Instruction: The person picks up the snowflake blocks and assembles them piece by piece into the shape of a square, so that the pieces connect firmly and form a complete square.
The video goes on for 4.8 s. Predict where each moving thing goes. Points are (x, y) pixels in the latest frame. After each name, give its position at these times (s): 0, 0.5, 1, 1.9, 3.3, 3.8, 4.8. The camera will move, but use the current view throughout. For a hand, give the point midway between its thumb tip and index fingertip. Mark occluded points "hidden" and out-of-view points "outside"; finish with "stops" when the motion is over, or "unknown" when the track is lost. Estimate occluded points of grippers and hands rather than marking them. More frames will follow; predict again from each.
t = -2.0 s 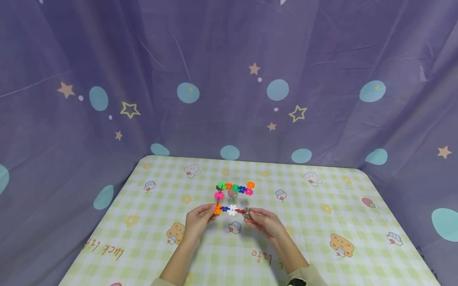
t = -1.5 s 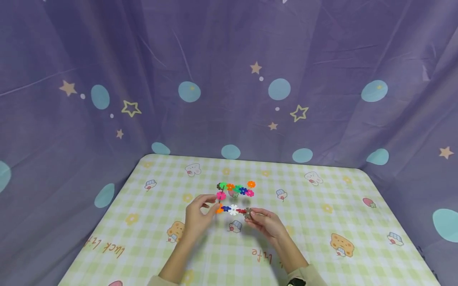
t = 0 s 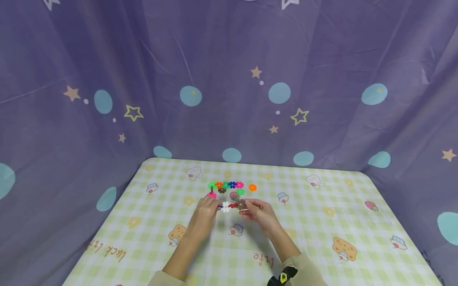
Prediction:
multicolored snowflake block assembly: (211, 195) (206, 193) (205, 196) (209, 194) (219, 189) (233, 179) (222, 187)
right hand: (238, 200) (234, 199) (234, 204) (232, 202) (232, 212) (234, 206) (232, 214)

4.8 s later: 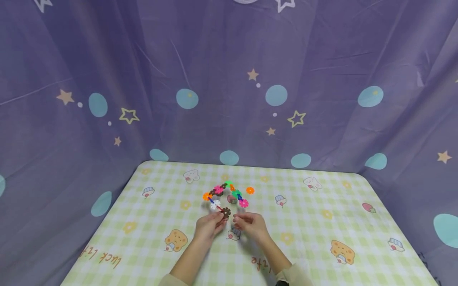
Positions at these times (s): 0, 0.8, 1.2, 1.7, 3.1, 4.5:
multicolored snowflake block assembly: (219, 190) (214, 187) (217, 188) (215, 185) (218, 186) (230, 195)
green snowflake block: (238, 195) (239, 205) (239, 211) (248, 233) (237, 219) (228, 221)
left hand: (219, 214) (209, 211) (208, 213) (210, 213) (210, 214) (215, 222)
right hand: (230, 217) (231, 210) (234, 222) (242, 234) (233, 220) (225, 220)

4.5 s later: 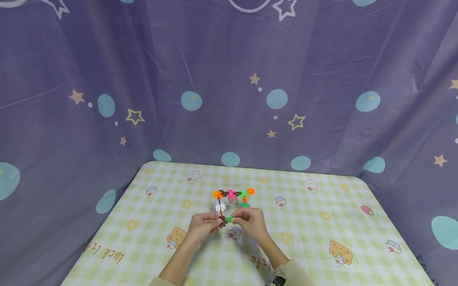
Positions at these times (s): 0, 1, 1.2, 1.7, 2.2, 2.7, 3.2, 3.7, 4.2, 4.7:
multicolored snowflake block assembly: (231, 194) (211, 175) (206, 177) (204, 179) (211, 183) (215, 183) (215, 185) (220, 186) (224, 187) (227, 189)
green snowflake block: (229, 219) (216, 197) (213, 197) (210, 200) (216, 202) (218, 203) (220, 205) (222, 207) (225, 208) (226, 211)
brown snowflake block: (220, 193) (220, 193) (220, 193) (219, 198) (234, 226) (242, 236) (242, 238) (240, 230) (236, 213) (235, 210)
left hand: (216, 220) (202, 200) (198, 202) (197, 204) (203, 206) (205, 207) (207, 209) (209, 210) (212, 210) (213, 212)
right hand: (226, 218) (235, 185) (221, 200) (212, 208) (229, 235) (234, 238) (234, 241) (233, 230) (231, 209) (230, 206)

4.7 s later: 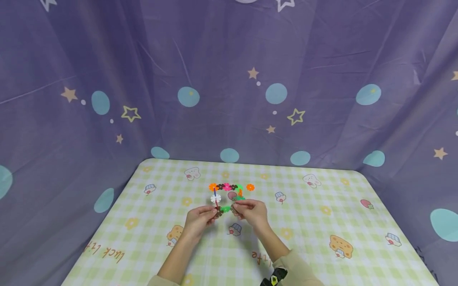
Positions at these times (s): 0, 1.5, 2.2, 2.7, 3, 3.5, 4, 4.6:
multicolored snowflake block assembly: (227, 187) (223, 181) (219, 178) (218, 180) (217, 181) (217, 184) (221, 185) (226, 189)
green snowflake block: (225, 209) (222, 205) (219, 201) (218, 203) (217, 203) (217, 205) (219, 209) (221, 211)
brown snowflake block: (235, 208) (229, 203) (226, 198) (225, 199) (224, 201) (224, 203) (226, 206) (228, 210)
orange snowflake block: (250, 188) (250, 188) (249, 189) (247, 217) (249, 223) (246, 228) (242, 218) (239, 209)
left hand: (212, 210) (209, 207) (206, 203) (204, 205) (203, 206) (203, 207) (205, 210) (207, 211)
right hand: (229, 204) (239, 192) (241, 198) (241, 227) (243, 223) (240, 228) (237, 218) (234, 209)

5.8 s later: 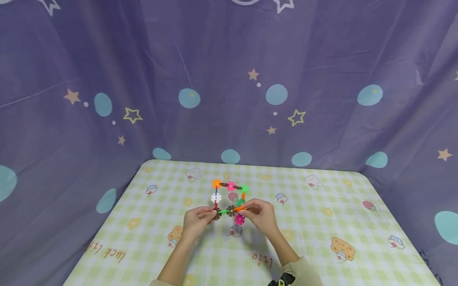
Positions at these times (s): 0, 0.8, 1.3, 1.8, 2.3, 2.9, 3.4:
multicolored snowflake block assembly: (231, 187) (231, 187) (230, 189) (224, 194) stops
orange snowflake block: (240, 209) (239, 210) (238, 211) (235, 215) (232, 217) (234, 219) hidden
left hand: (210, 211) (208, 209) (209, 202) (229, 213) (226, 214) (227, 215) (228, 219)

